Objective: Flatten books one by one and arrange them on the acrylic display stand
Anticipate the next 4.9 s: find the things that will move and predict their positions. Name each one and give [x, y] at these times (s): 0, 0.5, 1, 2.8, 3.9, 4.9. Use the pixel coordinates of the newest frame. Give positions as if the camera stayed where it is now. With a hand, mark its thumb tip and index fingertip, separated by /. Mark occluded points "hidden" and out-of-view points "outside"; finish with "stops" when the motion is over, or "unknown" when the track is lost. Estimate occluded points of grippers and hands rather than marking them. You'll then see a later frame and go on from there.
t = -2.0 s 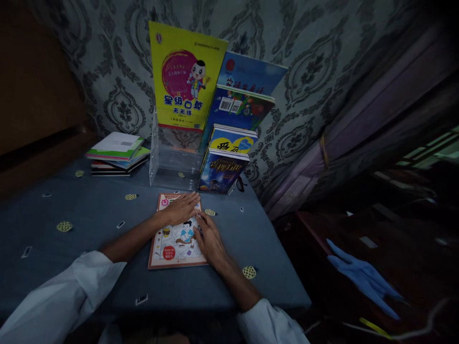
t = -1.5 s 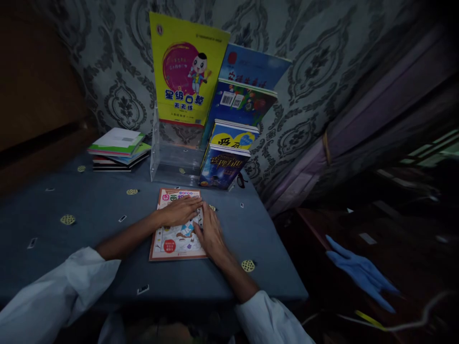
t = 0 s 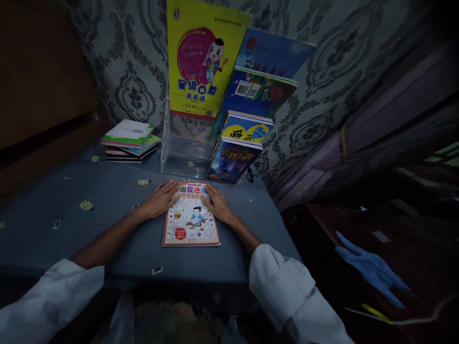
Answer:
orange-bordered picture book: [190, 212] [189, 213] [188, 212] [191, 213] [179, 213] [182, 175]
right hand: [202, 198]/[202, 187] [217, 245]/[209, 229] [167, 226]/[157, 218] [207, 216]/[204, 205] [203, 205]/[198, 204] [207, 183]/[199, 176]

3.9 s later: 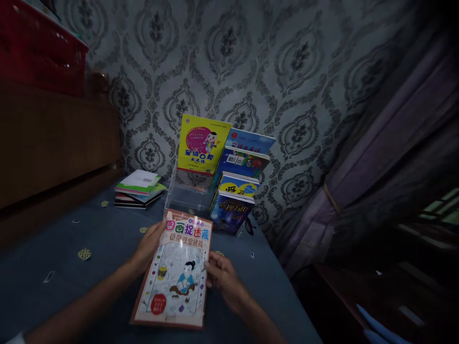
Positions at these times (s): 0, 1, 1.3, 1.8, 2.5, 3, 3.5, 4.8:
orange-bordered picture book: [177, 268] [184, 227] [200, 148] [195, 156] [196, 166] stops
right hand: [202, 259]/[197, 258] [205, 236]/[199, 227] [216, 159]/[213, 155] [210, 163]/[208, 160] [206, 172]/[215, 159] [206, 181]/[208, 168] [205, 191]/[204, 180] [197, 227]/[192, 218]

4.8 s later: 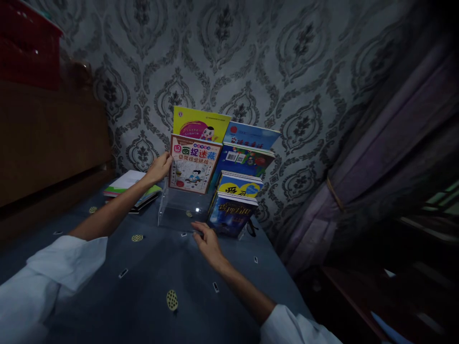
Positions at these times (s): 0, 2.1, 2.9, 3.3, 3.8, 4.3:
left hand: [172, 158]/[173, 161] [173, 160]/[172, 167] [176, 166]/[174, 169] [176, 168]/[174, 170] [150, 181]/[152, 177] [144, 191]/[138, 187]

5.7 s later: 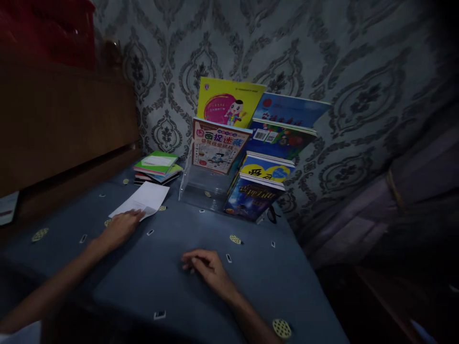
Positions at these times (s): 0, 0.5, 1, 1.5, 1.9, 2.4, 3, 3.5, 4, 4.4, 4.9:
thin white booklet: [143, 201] [185, 254] [188, 255] [190, 255] [191, 251] [190, 248] [190, 249] [188, 248] [181, 247] stops
left hand: [137, 219]/[146, 214] [153, 262]/[168, 270] [159, 258]/[170, 268] [177, 275]/[187, 249] [187, 259]/[193, 235] [189, 259]/[190, 228] [185, 240]/[180, 221] [183, 239]/[181, 221] [192, 228]/[203, 223] [195, 234]/[203, 228] [189, 227]/[200, 224]
right hand: [190, 256]/[180, 257] [190, 262]/[178, 251] [188, 247]/[193, 229] [205, 245]/[206, 230] [207, 243]/[206, 230] [195, 250]/[191, 235] [204, 249]/[204, 232] [206, 270]/[204, 249] [172, 307]/[171, 277] [171, 287]/[165, 271] [195, 241]/[191, 228]

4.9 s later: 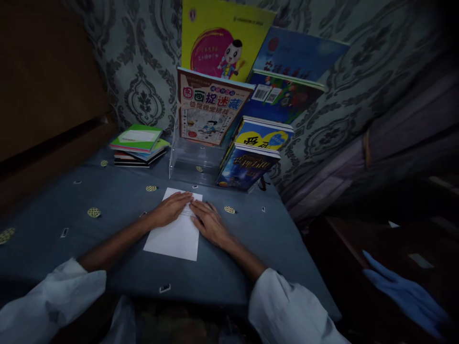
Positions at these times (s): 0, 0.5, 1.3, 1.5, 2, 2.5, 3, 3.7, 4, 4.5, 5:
thin white booklet: [176, 226] [176, 226] [177, 226] [176, 225] [176, 225] [177, 223] [178, 224] [177, 225] [178, 224] [187, 252] [195, 228]
left hand: [184, 205]/[194, 200] [175, 199]/[175, 190] [188, 208]/[192, 197] [188, 207]/[190, 197] [174, 208]/[178, 196] [156, 236]/[169, 223] [150, 253]/[167, 240] [150, 254]/[167, 241] [151, 260]/[168, 243] [151, 295]/[173, 278] [162, 238]/[172, 218]
right hand: [192, 218]/[186, 206] [196, 210]/[192, 200] [196, 210]/[191, 199] [192, 211]/[189, 198] [192, 211]/[192, 198] [192, 211]/[192, 198] [189, 216]/[184, 205] [194, 246]/[187, 225] [191, 275]/[178, 257] [198, 300]/[185, 289] [219, 243]/[212, 228]

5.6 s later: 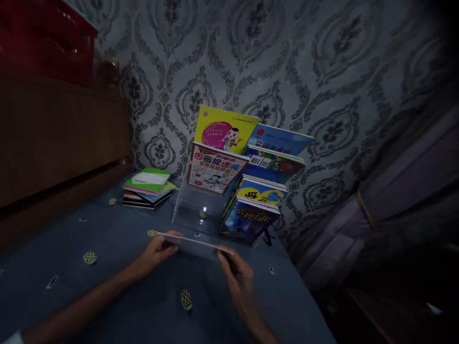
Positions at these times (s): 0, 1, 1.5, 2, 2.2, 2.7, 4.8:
thin white booklet: [194, 246] [215, 159] [216, 158] [214, 167] [214, 170] [213, 170] hidden
left hand: [180, 245]/[183, 239] [197, 162]/[193, 168] [198, 161]/[195, 165] [197, 169]/[192, 172] [196, 167]/[191, 171] [195, 164]/[191, 162] unknown
right hand: [218, 254]/[211, 248] [232, 168]/[230, 175] [233, 170]/[232, 174] [231, 169]/[229, 168] [231, 171]/[230, 166] [229, 175]/[232, 162] [182, 261]/[175, 252]

